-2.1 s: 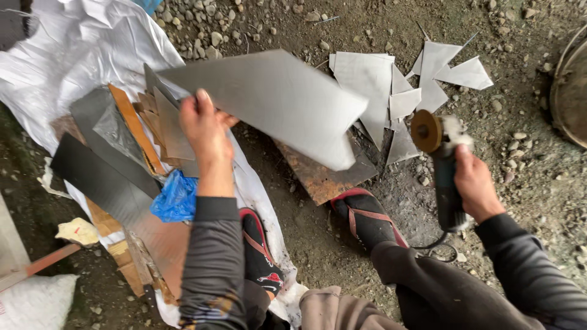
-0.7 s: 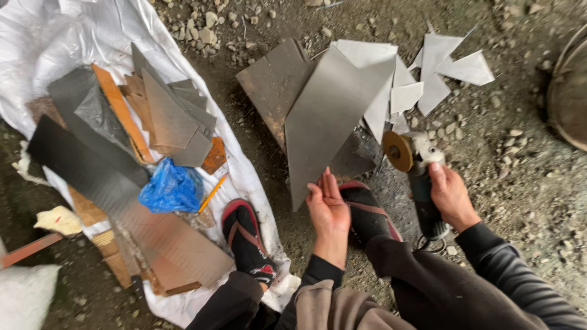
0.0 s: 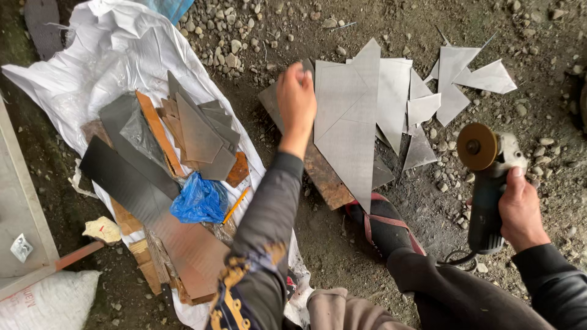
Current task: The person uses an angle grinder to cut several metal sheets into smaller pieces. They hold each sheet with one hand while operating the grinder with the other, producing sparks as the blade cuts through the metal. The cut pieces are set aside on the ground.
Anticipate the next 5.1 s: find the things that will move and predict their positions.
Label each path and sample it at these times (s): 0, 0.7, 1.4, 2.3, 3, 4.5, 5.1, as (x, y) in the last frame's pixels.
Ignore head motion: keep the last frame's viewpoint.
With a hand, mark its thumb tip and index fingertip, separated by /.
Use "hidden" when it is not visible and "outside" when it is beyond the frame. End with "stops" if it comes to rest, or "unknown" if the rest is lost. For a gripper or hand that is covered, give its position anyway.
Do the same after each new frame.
angle grinder: (489, 183) (480, 181) (481, 186) (487, 184) (469, 173) (410, 162) (422, 156)
large notched, pointed metal sheet: (348, 119) (351, 110) (327, 117) (331, 106) (351, 86) stops
left hand: (312, 73)/(302, 65) (349, 79)/(341, 34) (281, 93)/(252, 68) (308, 127)/(266, 81) (335, 119)/(297, 81) (336, 116)/(312, 91) (339, 118)/(313, 91)
right hand: (518, 166)/(490, 174) (506, 166)/(477, 175) (506, 167)/(475, 178) (513, 168)/(484, 175) (489, 163)/(469, 169) (413, 147)/(418, 157) (423, 142)/(432, 150)

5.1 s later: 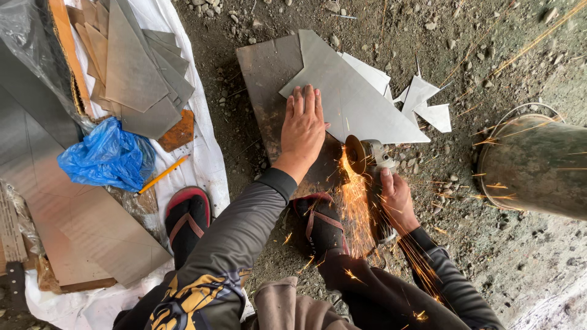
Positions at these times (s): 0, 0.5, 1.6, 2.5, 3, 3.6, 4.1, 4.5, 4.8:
angle grinder: (376, 182) (375, 178) (377, 175) (375, 174) (375, 172) (375, 172) (374, 170) stops
left hand: (328, 124)/(314, 89) (327, 125)/(314, 90) (320, 119)/(313, 88) (327, 124)/(313, 90) (325, 125)/(313, 91) (324, 123)/(314, 91) (319, 119)/(314, 89) stops
right hand: (386, 170)/(381, 179) (385, 167)/(376, 169) (385, 162)/(377, 171) (383, 162)/(377, 172) (384, 161)/(377, 168) (383, 160)/(378, 175) (384, 159)/(381, 172) (383, 157)/(380, 174) (384, 153)/(379, 170)

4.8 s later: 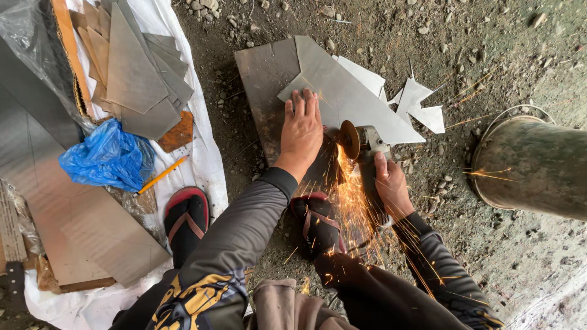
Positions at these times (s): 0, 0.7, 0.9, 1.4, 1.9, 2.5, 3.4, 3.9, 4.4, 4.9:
angle grinder: (371, 167) (370, 164) (370, 163) (369, 161) (368, 161) (369, 159) (368, 156) stops
right hand: (380, 155)/(375, 171) (379, 150)/(374, 160) (379, 149)/(376, 167) (380, 148)/(372, 156) (379, 148)/(373, 164) (377, 146)/(369, 156) (378, 141)/(372, 155) stops

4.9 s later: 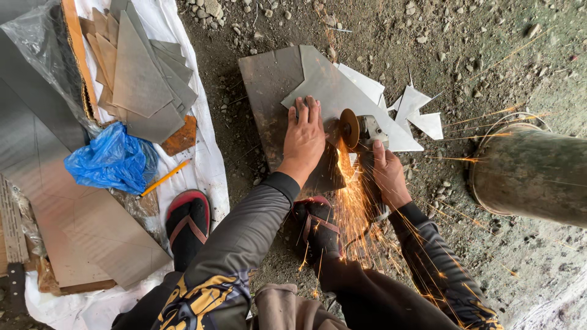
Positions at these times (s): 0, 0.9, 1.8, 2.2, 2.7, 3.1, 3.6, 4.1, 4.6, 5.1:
angle grinder: (369, 156) (368, 153) (367, 150) (367, 147) (366, 147) (366, 145) (365, 143) (365, 140) stops
right hand: (378, 143)/(373, 157) (377, 140)/(374, 154) (377, 136)/(372, 148) (377, 133)/(369, 144) (376, 133)/(373, 153) (375, 130)/(372, 150) (375, 129)/(373, 149) (376, 125)/(372, 144) (375, 125)/(372, 146) (376, 121)/(370, 140)

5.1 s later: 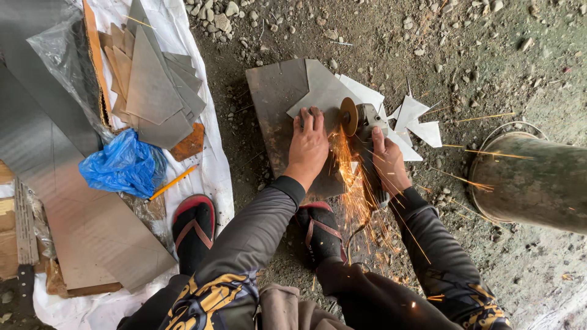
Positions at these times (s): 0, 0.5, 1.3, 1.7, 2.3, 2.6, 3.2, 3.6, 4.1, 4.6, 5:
right hand: (377, 128)/(372, 148) (377, 125)/(375, 146) (377, 123)/(372, 145) (377, 123)/(375, 142) (376, 121)/(375, 146) (377, 120)/(373, 145) (376, 121)/(373, 144) (376, 120)/(373, 144) stops

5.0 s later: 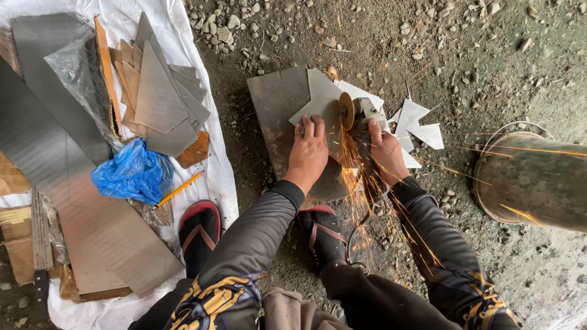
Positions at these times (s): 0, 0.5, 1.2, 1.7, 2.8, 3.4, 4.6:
angle grinder: (364, 138) (371, 141) (438, 228) (441, 233) (454, 246) (475, 230) (379, 194)
large notched, pointed metal sheet: (335, 114) (339, 117) (358, 131) (365, 116) (370, 123) (470, 86) (339, 127)
left hand: (323, 145)/(317, 122) (330, 148)/(321, 121) (360, 133)/(354, 125) (396, 144)/(397, 134) (405, 185)/(401, 185) (503, 55)/(495, 50) (282, 168)/(291, 162)
right hand: (373, 121)/(374, 143) (383, 121)/(373, 140) (468, 217)/(436, 222) (472, 226)/(438, 224) (491, 250)/(444, 235) (520, 240)/(465, 222) (393, 179)/(379, 190)

